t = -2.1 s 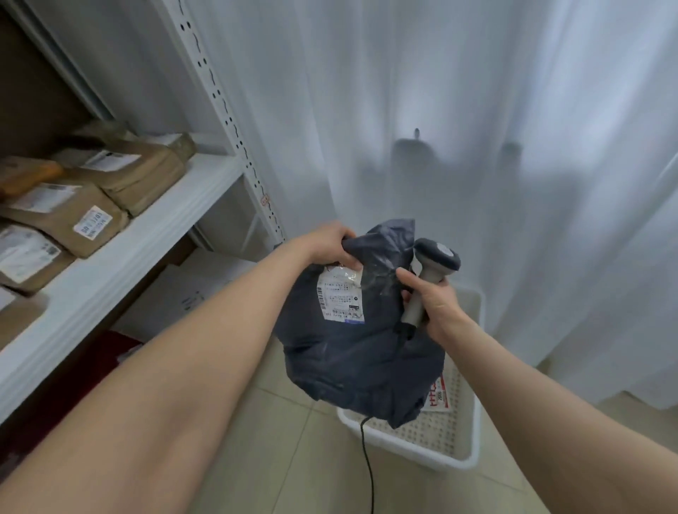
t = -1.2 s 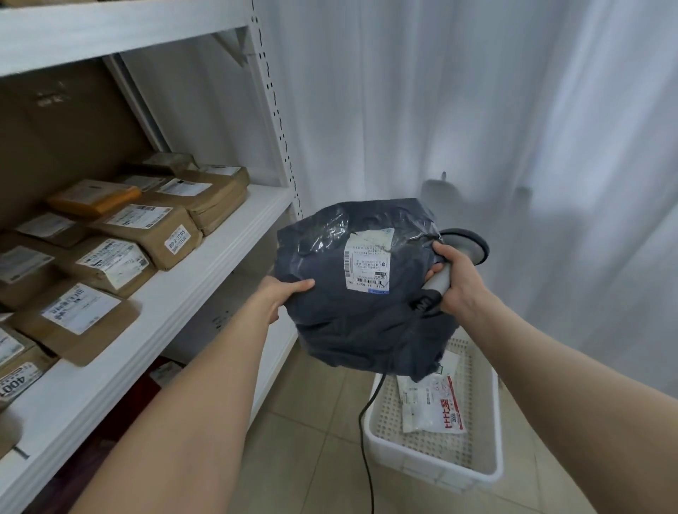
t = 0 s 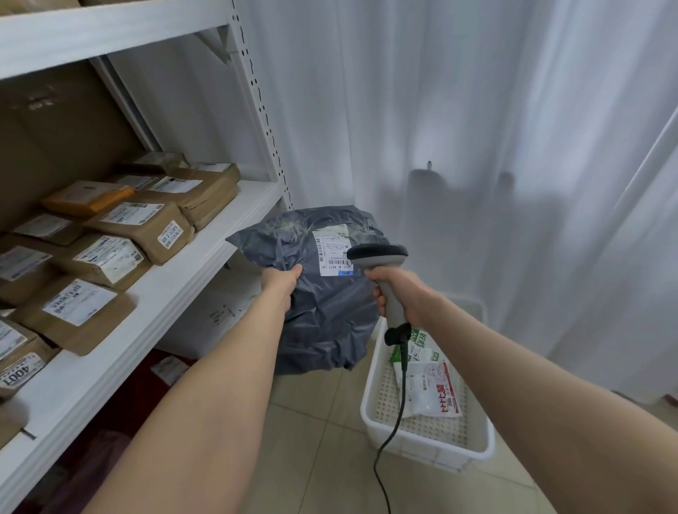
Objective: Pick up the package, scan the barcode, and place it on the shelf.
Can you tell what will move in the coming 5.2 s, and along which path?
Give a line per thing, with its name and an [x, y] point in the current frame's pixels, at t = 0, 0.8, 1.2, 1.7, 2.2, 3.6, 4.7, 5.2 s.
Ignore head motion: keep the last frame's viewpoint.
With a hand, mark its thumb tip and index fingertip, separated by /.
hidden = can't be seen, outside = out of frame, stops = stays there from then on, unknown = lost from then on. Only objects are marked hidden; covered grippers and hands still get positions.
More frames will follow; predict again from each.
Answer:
dark gray plastic mailer bag: [318, 288] [318, 297] [317, 301] [335, 351] [334, 420] [262, 384] [219, 418] [150, 411]
corded barcode scanner: [386, 278] [388, 282] [387, 284] [416, 300] [383, 331] [305, 394] [281, 401] [201, 410]
left hand: [301, 263]/[285, 270] [300, 271]/[284, 278] [298, 275]/[280, 283] [295, 314]/[297, 326] [316, 414]/[306, 413] [229, 403]/[240, 396] [172, 447]/[148, 434] [124, 443]/[126, 457]
right hand: [364, 279]/[371, 285] [368, 288]/[374, 291] [368, 289]/[372, 291] [393, 298]/[404, 294] [369, 341]/[374, 338] [282, 385]/[288, 397] [262, 412]/[270, 407] [180, 419]/[191, 411]

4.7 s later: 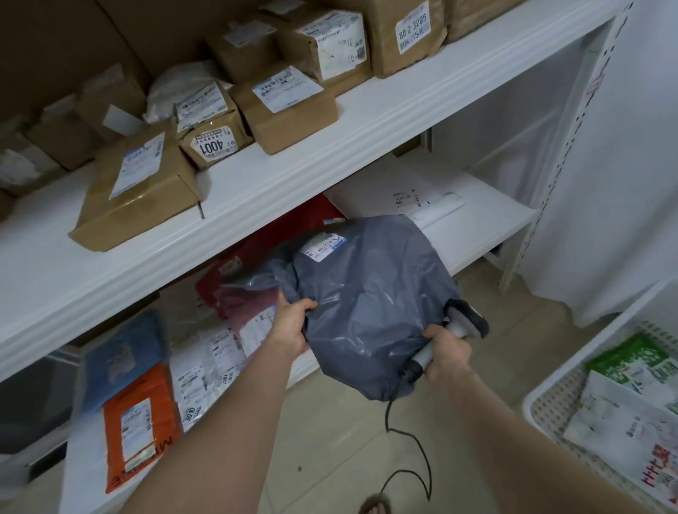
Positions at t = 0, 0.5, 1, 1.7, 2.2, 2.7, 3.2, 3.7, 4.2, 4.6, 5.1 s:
dark gray plastic mailer bag: [366, 302] [310, 259] [301, 254] [305, 252] [297, 252] [299, 254] stops
corded barcode scanner: [450, 334] [353, 284] [346, 270] [345, 270] [345, 276] [355, 277] [453, 296] outside outside outside [657, 448]
white mailer with red print: [630, 437] [630, 437] [630, 437] [630, 437] [630, 437] [630, 437] [630, 437] [630, 437] [630, 437] [630, 437] [616, 426]
left hand: [318, 306]/[302, 278] [284, 273]/[282, 285] [269, 283]/[261, 277] [328, 303]/[313, 267] [315, 302]/[298, 266] [324, 299]/[308, 266] [411, 277]/[406, 248] [655, 360]/[641, 319] outside outside/[660, 403] [609, 426]/[590, 415]
right hand: [420, 331]/[431, 331] [332, 281]/[343, 279] [326, 276]/[334, 266] [331, 277]/[336, 272] [332, 283]/[337, 277] [342, 287]/[346, 277] [429, 294]/[441, 292] outside outside outside [645, 436]/[642, 438]

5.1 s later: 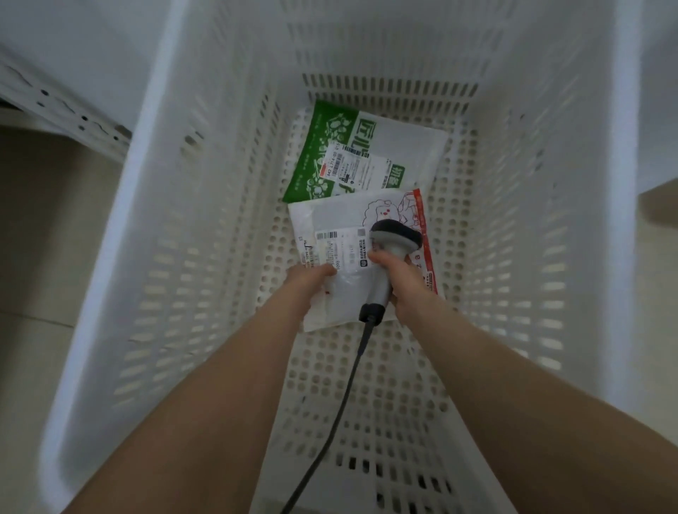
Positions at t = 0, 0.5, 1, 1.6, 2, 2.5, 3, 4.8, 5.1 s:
corded barcode scanner: [388, 259] [422, 208] hidden hidden hidden hidden hidden hidden hidden
white mailer with red print: [355, 254] [344, 205] hidden hidden hidden hidden hidden hidden hidden
left hand: [335, 271]/[318, 270] [314, 216]/[301, 202] unknown
right hand: [367, 256]/[373, 256] [381, 220]/[389, 207] unknown

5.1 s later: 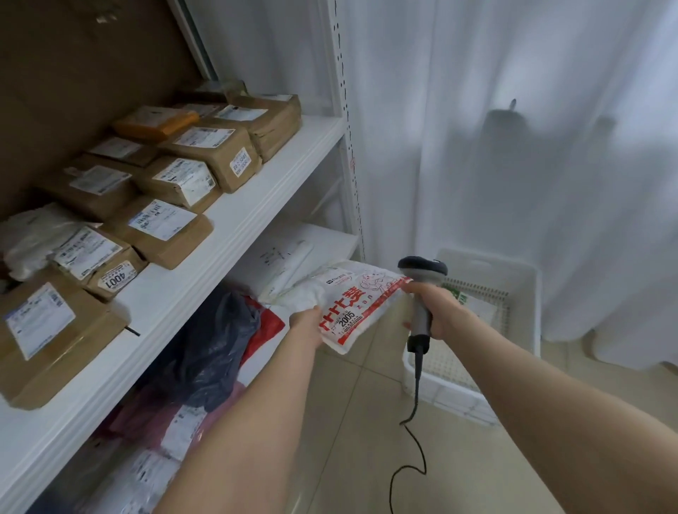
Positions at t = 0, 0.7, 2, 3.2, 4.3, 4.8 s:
corded barcode scanner: [423, 290] [380, 245] [289, 243] [287, 251] [420, 257] [498, 288]
white mailer with red print: [344, 300] [352, 254] [252, 262] [232, 263] stops
left hand: [319, 311]/[320, 315] [355, 278]/[352, 274] [259, 278]/[242, 268] [256, 279]/[248, 275] [389, 246]/[384, 241] [463, 268]/[461, 265]
right hand: [396, 290]/[405, 292] [365, 250]/[366, 248] [282, 249]/[285, 246] [277, 254]/[279, 254] [409, 251]/[409, 257] [489, 278]/[486, 284]

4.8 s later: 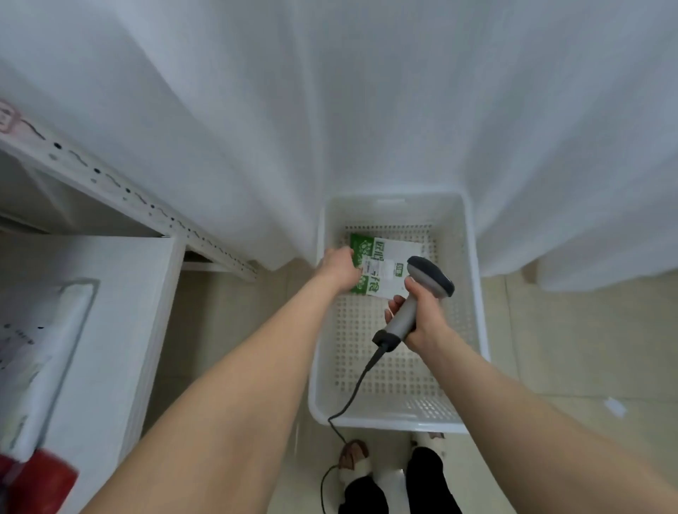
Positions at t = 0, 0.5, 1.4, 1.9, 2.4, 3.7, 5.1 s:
corded barcode scanner: [417, 297] [433, 289] [408, 292] [433, 289] [524, 294] hidden hidden
green and white mailer: [383, 266] [383, 266] [391, 270] [392, 259] [438, 224] hidden hidden
left hand: [353, 267]/[351, 256] [383, 278]/[378, 270] [380, 276]/[370, 274] [379, 280]/[375, 274] [398, 294]/[392, 267] unknown
right hand: [398, 280]/[396, 291] [417, 281]/[418, 287] [398, 285]/[397, 287] [418, 278]/[418, 282] [489, 273]/[487, 281] unknown

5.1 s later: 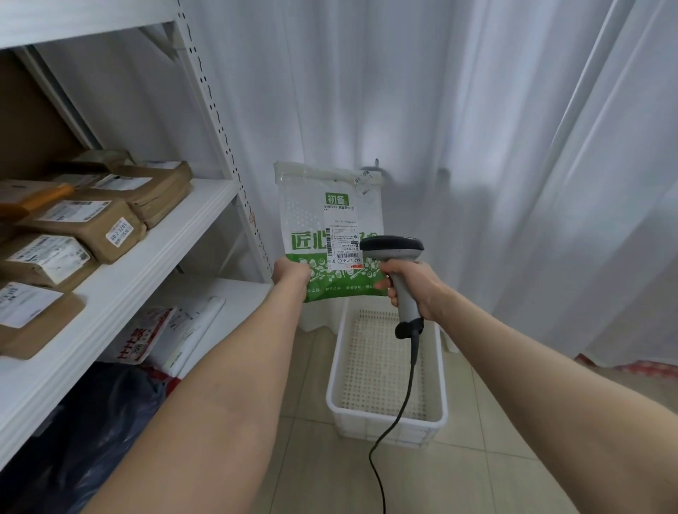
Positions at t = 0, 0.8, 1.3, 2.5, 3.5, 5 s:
corded barcode scanner: [398, 271] [396, 273] [397, 273] [392, 282] [342, 334] [187, 483]
green and white mailer: [333, 233] [326, 234] [327, 234] [325, 263] [276, 376] outside
left hand: [302, 268]/[304, 262] [295, 270]/[298, 264] [295, 272]/[300, 264] [300, 301]/[302, 289] [229, 349]/[206, 326] outside
right hand: [378, 270]/[378, 273] [377, 276]/[380, 279] [377, 275]/[379, 279] [371, 282]/[374, 286] [324, 341]/[334, 335] [174, 508]/[179, 499]

